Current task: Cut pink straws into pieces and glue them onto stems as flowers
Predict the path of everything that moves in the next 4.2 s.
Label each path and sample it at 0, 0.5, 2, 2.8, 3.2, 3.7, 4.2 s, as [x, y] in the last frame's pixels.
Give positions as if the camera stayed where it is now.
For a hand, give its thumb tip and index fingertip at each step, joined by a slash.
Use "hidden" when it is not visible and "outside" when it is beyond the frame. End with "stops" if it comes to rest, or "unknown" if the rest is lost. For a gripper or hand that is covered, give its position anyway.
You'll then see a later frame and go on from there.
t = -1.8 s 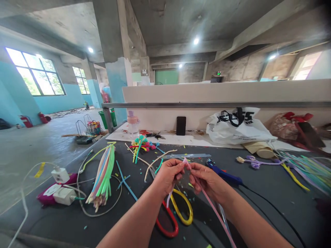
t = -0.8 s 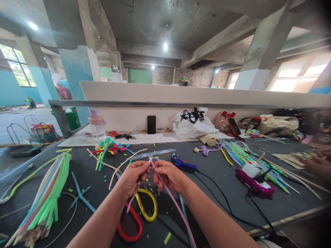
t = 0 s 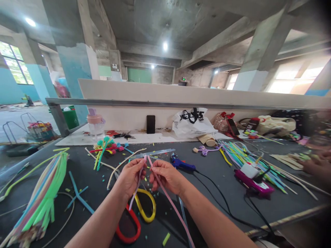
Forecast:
red and yellow handled scissors: [133, 205] [133, 205] [138, 198] outside [165, 230] [157, 214] [160, 215]
long pink pipe cleaners: [170, 199] [168, 201] outside [75, 210] [92, 184] [105, 183] [109, 184]
short pale lilac pipe cleaner: [137, 187] [103, 189] outside outside hidden hidden hidden
left hand: [174, 160]/[172, 162] [152, 154]/[149, 153] [170, 222]/[170, 224] [124, 201]/[124, 209] [153, 163]/[156, 165] [155, 168]/[157, 169] [160, 171]/[161, 173]
right hand: [178, 167]/[180, 169] [172, 182]/[174, 180] [183, 193]/[179, 179] [187, 244]/[170, 239] [201, 240]/[192, 231] [187, 204]/[184, 225] [187, 212]/[186, 229]

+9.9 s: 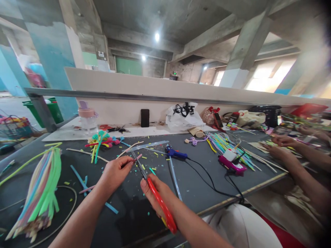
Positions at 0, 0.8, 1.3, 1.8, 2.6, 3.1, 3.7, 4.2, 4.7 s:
right hand: [165, 182]/[174, 189] [166, 181]/[172, 187] [167, 181]/[174, 189] [167, 180]/[175, 188] [168, 177]/[172, 189] [163, 189]/[169, 191] [165, 184]/[170, 191] stops

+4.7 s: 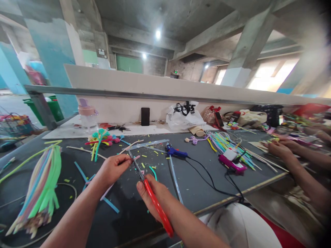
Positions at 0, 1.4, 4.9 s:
long pink pipe cleaners: [113, 170] [118, 167] [125, 161]

